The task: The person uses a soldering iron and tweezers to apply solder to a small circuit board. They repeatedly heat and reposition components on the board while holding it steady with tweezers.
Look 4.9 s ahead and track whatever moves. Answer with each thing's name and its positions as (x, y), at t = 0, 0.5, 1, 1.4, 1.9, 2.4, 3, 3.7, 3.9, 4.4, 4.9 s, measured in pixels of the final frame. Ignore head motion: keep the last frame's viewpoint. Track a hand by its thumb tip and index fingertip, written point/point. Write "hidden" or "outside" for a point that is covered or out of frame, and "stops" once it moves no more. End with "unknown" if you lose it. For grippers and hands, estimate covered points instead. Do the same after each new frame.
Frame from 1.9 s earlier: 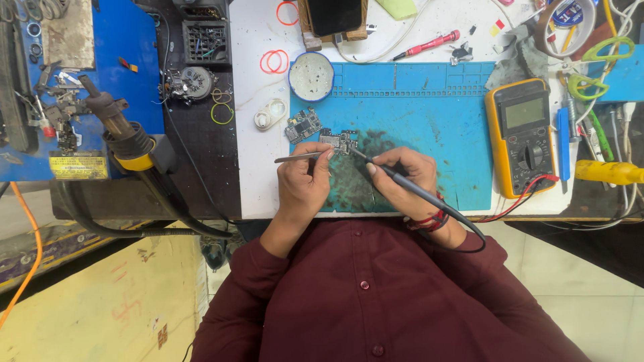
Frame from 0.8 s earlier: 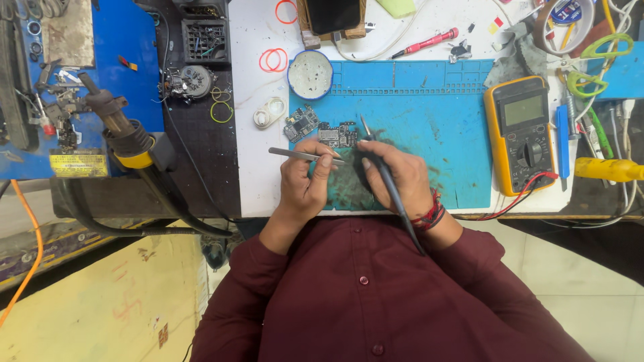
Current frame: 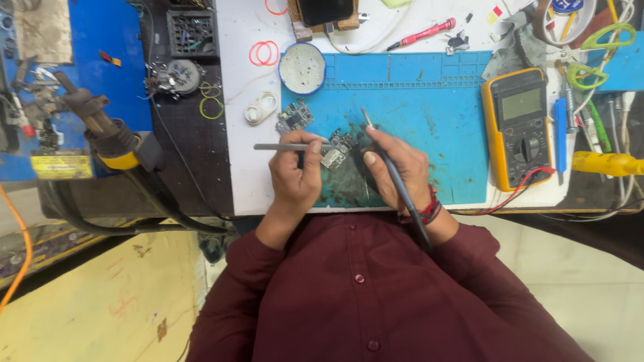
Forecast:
soldering iron: (394, 173) (374, 177) (406, 170) (402, 179) (400, 178) (399, 179) (396, 180) stops
right hand: (367, 153)/(369, 129) (349, 165)/(352, 142) (372, 155)/(378, 145) (375, 159)/(378, 159) (372, 160)/(375, 158) stops

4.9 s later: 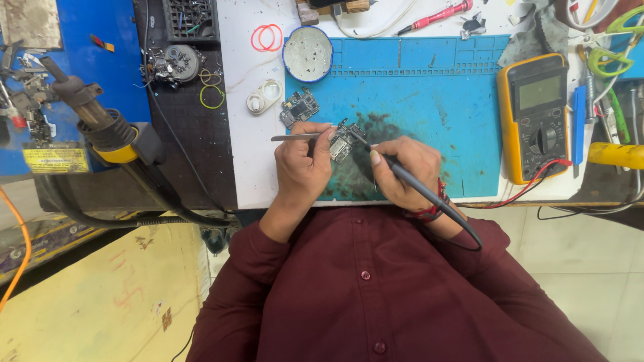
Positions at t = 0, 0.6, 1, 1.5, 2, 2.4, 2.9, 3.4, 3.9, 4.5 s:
soldering iron: (401, 172) (405, 169) (407, 170) (405, 170) (405, 171) (406, 165) (405, 164) (394, 156) (374, 138) (418, 173)
metal tweezers: (304, 137) (304, 137) (304, 136) (304, 136) (303, 136) (302, 135) (301, 132) (292, 118) (280, 108) (316, 137)
small circuit board with silver shield: (342, 142) (342, 142) (342, 142) (342, 142) (342, 142) (341, 142) (340, 140) (342, 131) (344, 106) (348, 125)
left hand: (332, 129)/(326, 129) (332, 129)/(326, 129) (331, 129)/(326, 129) (330, 129)/(326, 129) (330, 130)/(326, 128) (330, 128)/(324, 128) (330, 125)/(324, 125) (318, 112)/(314, 109) (306, 101)/(301, 96) (344, 135)/(339, 131)
right hand: (374, 152)/(378, 151) (377, 149)/(380, 149) (381, 154)/(383, 150) (377, 154)/(381, 148) (379, 154)/(382, 149) (381, 146)/(386, 142) (380, 145)/(384, 140) (370, 132)/(368, 114) (356, 123)/(364, 98) (392, 157)/(398, 151)

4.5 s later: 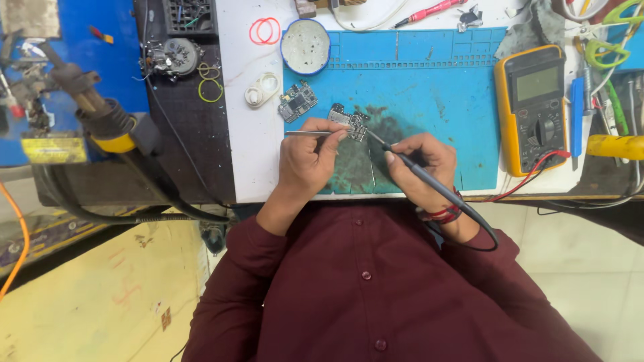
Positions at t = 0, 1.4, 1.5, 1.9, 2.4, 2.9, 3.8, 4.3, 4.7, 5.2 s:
soldering iron: (418, 170) (411, 183) (412, 183) (411, 183) (410, 183) (411, 182) (415, 176) (409, 183) (409, 184) (405, 189)
metal tweezers: (316, 134) (316, 135) (317, 135) (316, 136) (315, 135) (315, 134) (316, 134) (316, 134) (316, 136) (299, 137)
left hand: (344, 132)/(339, 128) (345, 133)/(339, 132) (345, 133)/(339, 132) (345, 132)/(339, 131) (343, 132)/(337, 131) (343, 132)/(337, 130) (344, 132)/(338, 130) (342, 132)/(338, 131) (343, 133)/(337, 132) (332, 134)/(327, 132)
right hand: (392, 154)/(398, 148) (387, 165)/(393, 162) (387, 166)/(394, 165) (386, 166)/(392, 165) (384, 167)/(392, 166) (386, 164)/(392, 162) (391, 156)/(399, 150) (384, 166)/(391, 163) (382, 166)/(388, 163) (375, 167)/(379, 160)

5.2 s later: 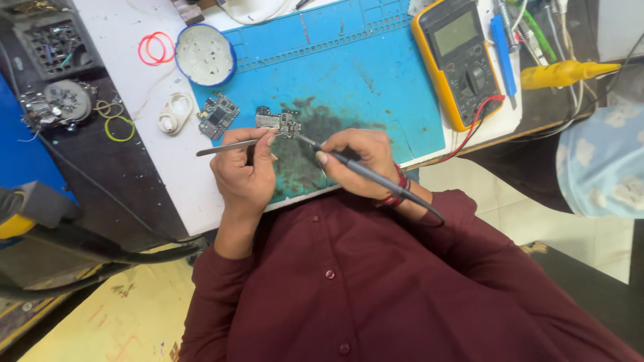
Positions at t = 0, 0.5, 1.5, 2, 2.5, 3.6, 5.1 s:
soldering iron: (358, 169) (330, 149) (354, 158) (352, 158) (353, 158) (353, 158) (358, 157)
metal tweezers: (235, 146) (245, 136) (251, 138) (251, 138) (251, 138) (252, 139) (245, 142)
right hand: (322, 155)/(324, 147) (309, 134)/(294, 114) (323, 143)/(330, 139) (321, 145)/(328, 140) (321, 145)/(329, 140) (322, 145)/(329, 140) (325, 140)/(335, 134)

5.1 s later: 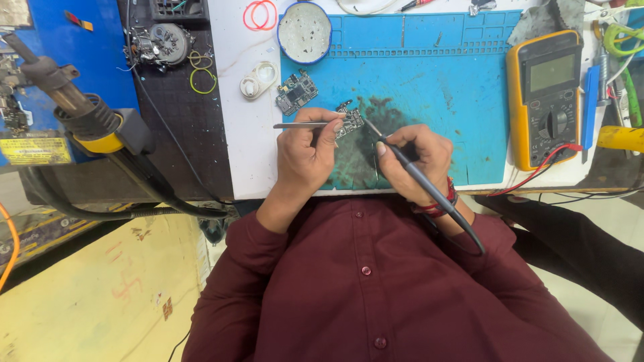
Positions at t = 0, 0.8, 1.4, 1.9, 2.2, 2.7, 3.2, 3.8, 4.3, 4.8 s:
soldering iron: (410, 168) (407, 169) (395, 157) (367, 144) (371, 142) (416, 159) (406, 172) stops
metal tweezers: (307, 125) (312, 124) (286, 116) (264, 110) (266, 111) (302, 110) (308, 112) stops
small circuit board with silver shield: (348, 119) (349, 119) (342, 118) (334, 114) (342, 108) (351, 112) stops
left hand: (340, 120)/(336, 116) (341, 121)/(336, 118) (313, 109)/(309, 101) (279, 103)/(276, 97) (282, 103)/(279, 97) (329, 108)/(326, 102) (337, 112)/(330, 108) stops
right hand: (382, 143)/(393, 140) (380, 146)/(388, 143) (373, 139)/(373, 112) (347, 129)/(348, 97) (345, 132)/(355, 94) (387, 136)/(392, 131) (377, 152)/(383, 149) stops

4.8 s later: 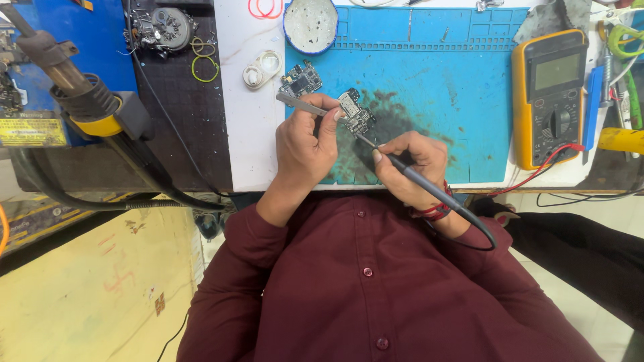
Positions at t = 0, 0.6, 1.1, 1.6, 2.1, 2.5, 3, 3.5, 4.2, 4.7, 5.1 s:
soldering iron: (409, 172) (409, 173) (409, 173) (408, 173) (411, 166) (382, 144) (417, 145) (409, 167) stops
small circuit board with silver shield: (355, 111) (356, 111) (356, 111) (356, 112) (356, 112) (346, 114) (346, 120) (347, 125) stops
right hand: (378, 151)/(385, 150) (379, 152)/(385, 151) (380, 153)/(386, 152) (378, 152)/(385, 150) (379, 139)/(383, 125) (371, 125)/(358, 98) (391, 119)/(399, 97) (382, 146)/(389, 143) stops

